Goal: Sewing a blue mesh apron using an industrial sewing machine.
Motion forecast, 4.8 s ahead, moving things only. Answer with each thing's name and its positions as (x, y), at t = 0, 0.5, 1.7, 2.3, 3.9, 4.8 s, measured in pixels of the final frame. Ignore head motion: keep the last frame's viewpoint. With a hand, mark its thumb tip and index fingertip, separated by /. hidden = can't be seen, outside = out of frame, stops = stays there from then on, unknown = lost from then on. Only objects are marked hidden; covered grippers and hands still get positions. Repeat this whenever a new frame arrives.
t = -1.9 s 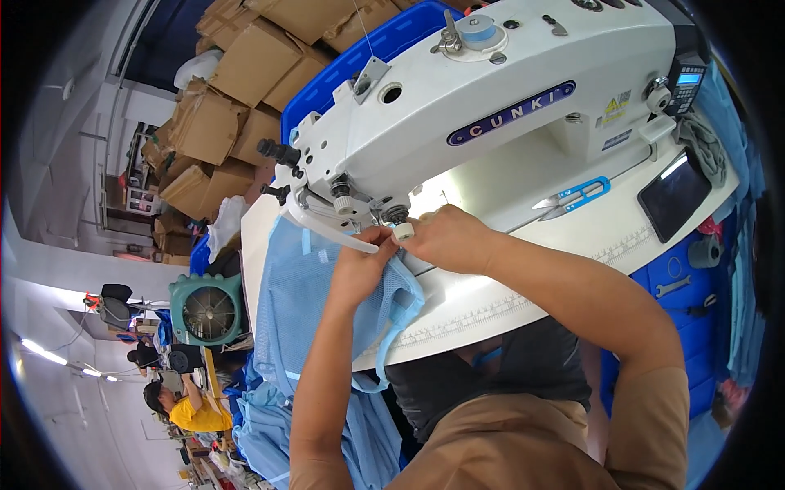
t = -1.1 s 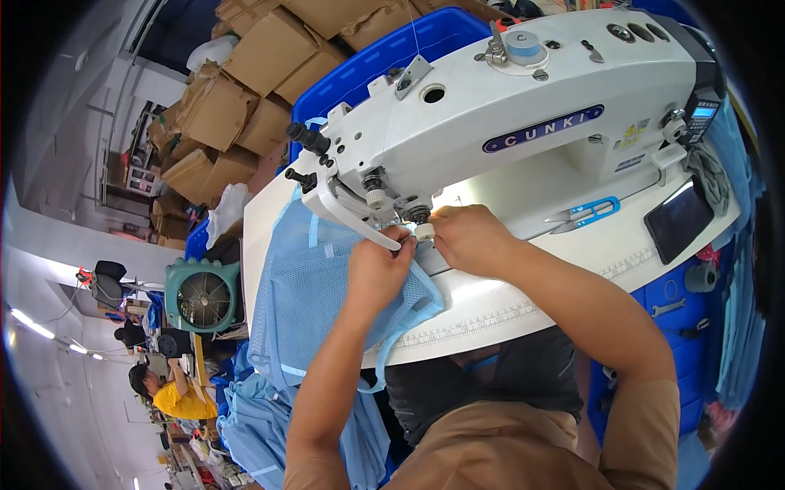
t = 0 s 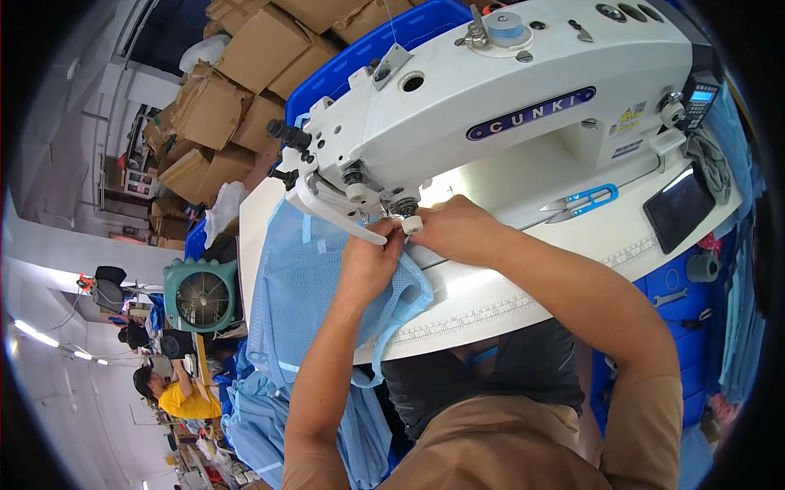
right hand: (425, 240)/(425, 238) (429, 235)/(420, 228) (431, 238)/(428, 233) (425, 229)/(430, 224) (433, 221)/(434, 219) (420, 233)/(430, 233)

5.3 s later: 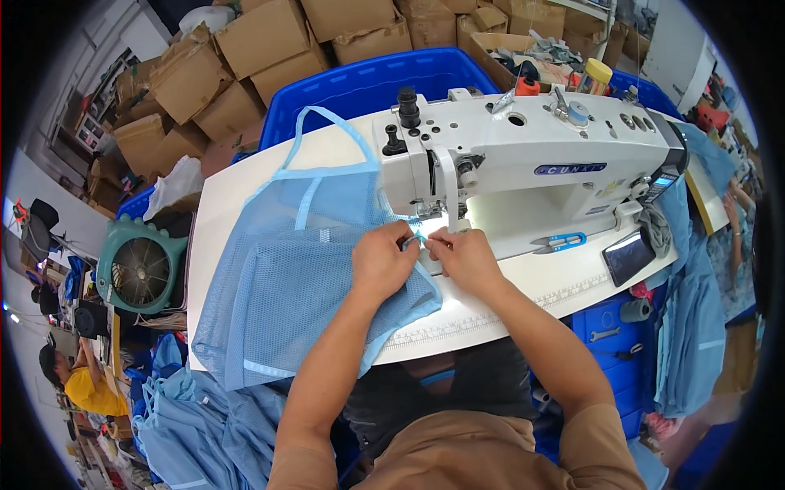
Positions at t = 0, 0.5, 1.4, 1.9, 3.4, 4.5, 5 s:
left hand: (415, 244)/(408, 242) (417, 244)/(411, 242) (413, 247)/(408, 243) (412, 246)/(408, 245) (401, 242)/(400, 244) (424, 270)/(420, 267) (414, 249)/(413, 242)
right hand: (429, 244)/(431, 249) (435, 248)/(435, 249) (425, 253)/(431, 253) (426, 249)/(428, 248) (429, 252)/(422, 249) (436, 253)/(443, 260) (433, 261)/(441, 267)

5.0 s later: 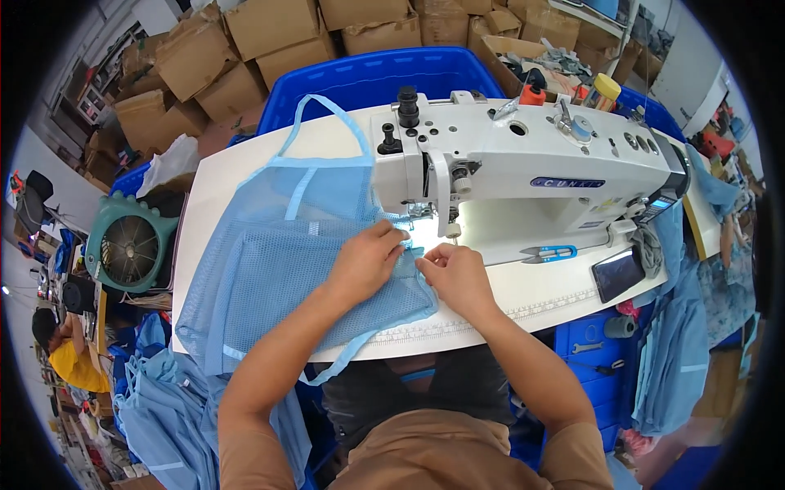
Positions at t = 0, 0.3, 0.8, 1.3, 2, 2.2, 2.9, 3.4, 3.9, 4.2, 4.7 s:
left hand: (402, 248)/(402, 240) (408, 247)/(404, 243) (406, 260)/(410, 253) (407, 261)/(411, 254) (409, 263)/(412, 255) (408, 261)/(411, 254) (407, 260)/(411, 255) (420, 269)/(406, 259) (398, 264)/(392, 257) (408, 250)/(404, 238) (404, 242)/(402, 233)
right hand: (420, 261)/(428, 267) (421, 253)/(424, 244) (428, 252)/(433, 246) (426, 251)/(430, 248) (426, 251)/(433, 249) (427, 249)/(434, 248) (441, 248)/(441, 243) (427, 250)/(430, 243) (438, 239)/(443, 237) (424, 251)/(431, 244) (429, 238)/(434, 238)

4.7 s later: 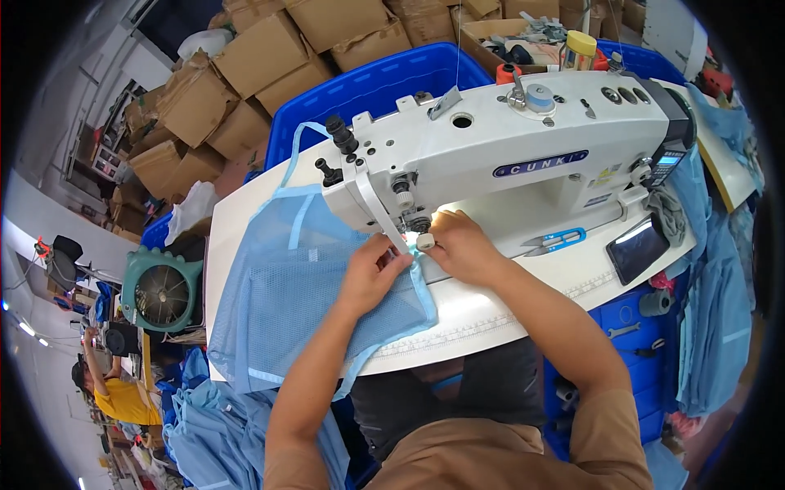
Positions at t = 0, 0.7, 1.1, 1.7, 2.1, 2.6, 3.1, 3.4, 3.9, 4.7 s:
left hand: (402, 255)/(398, 246) (407, 252)/(404, 244) (405, 253)/(406, 243) (407, 251)/(407, 241) (403, 252)/(408, 241) (409, 254)/(409, 243) (402, 253)/(401, 244) (400, 253)/(398, 243) (396, 252)/(393, 241) (384, 255)/(378, 245)
right hand: (423, 247)/(430, 246) (430, 244)/(440, 248) (421, 252)/(431, 240) (425, 248)/(427, 241) (426, 249)/(430, 240) (424, 248)/(425, 240) (425, 247)/(430, 243) (424, 246)/(427, 243) (422, 247)/(423, 244) (410, 245)/(409, 241)

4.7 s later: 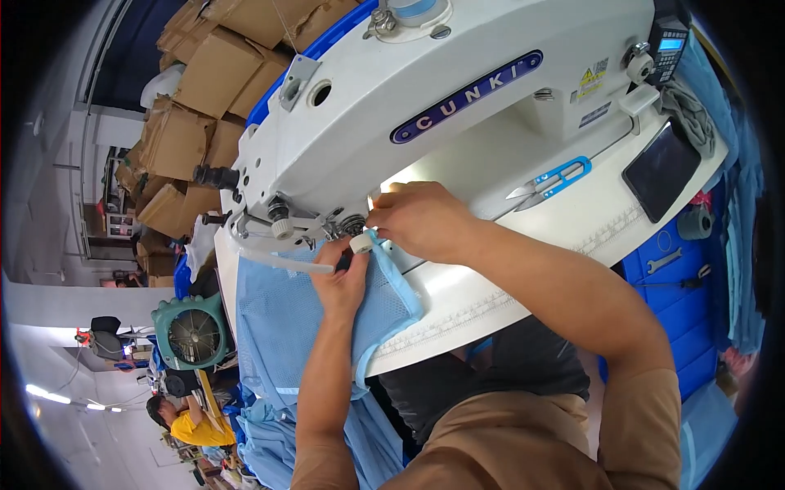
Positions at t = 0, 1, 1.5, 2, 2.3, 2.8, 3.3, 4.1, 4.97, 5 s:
left hand: (364, 246)/(354, 237) (378, 247)/(370, 241) (378, 247)/(370, 242) (376, 246)/(372, 240) (379, 245)/(373, 241) (378, 246)/(372, 241) (381, 243)/(374, 239) (381, 247)/(375, 243) (386, 255)/(383, 242) (386, 254)/(383, 242)
right hand: (382, 231)/(380, 226) (391, 242)/(393, 235) (392, 242)/(394, 233) (392, 247)/(396, 240) (390, 243)/(400, 238) (390, 243)/(397, 240) (390, 242)/(400, 239) (390, 243)/(399, 239) (396, 236)/(410, 244) (398, 236)/(411, 244)

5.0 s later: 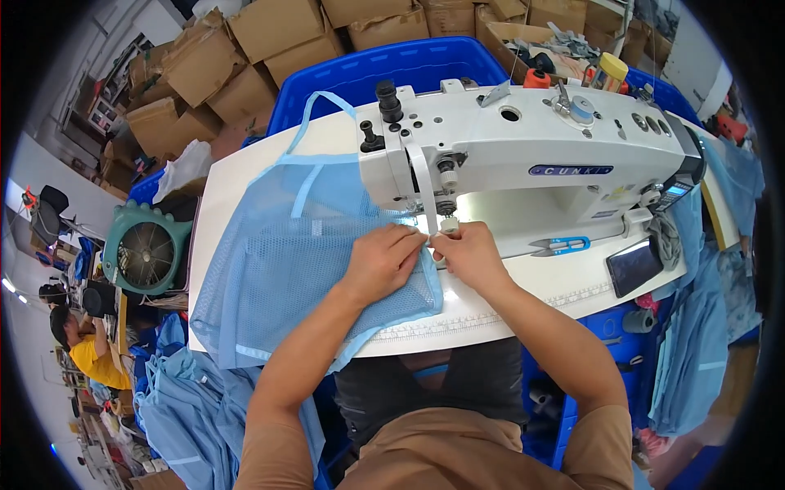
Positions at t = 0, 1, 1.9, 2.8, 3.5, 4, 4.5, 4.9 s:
right hand: (431, 239)/(434, 251) (436, 246)/(438, 255) (442, 248)/(439, 239) (440, 241)/(434, 234) (441, 240)/(443, 234) (429, 248)/(437, 241) (436, 238)/(444, 235) (434, 236)/(441, 226)

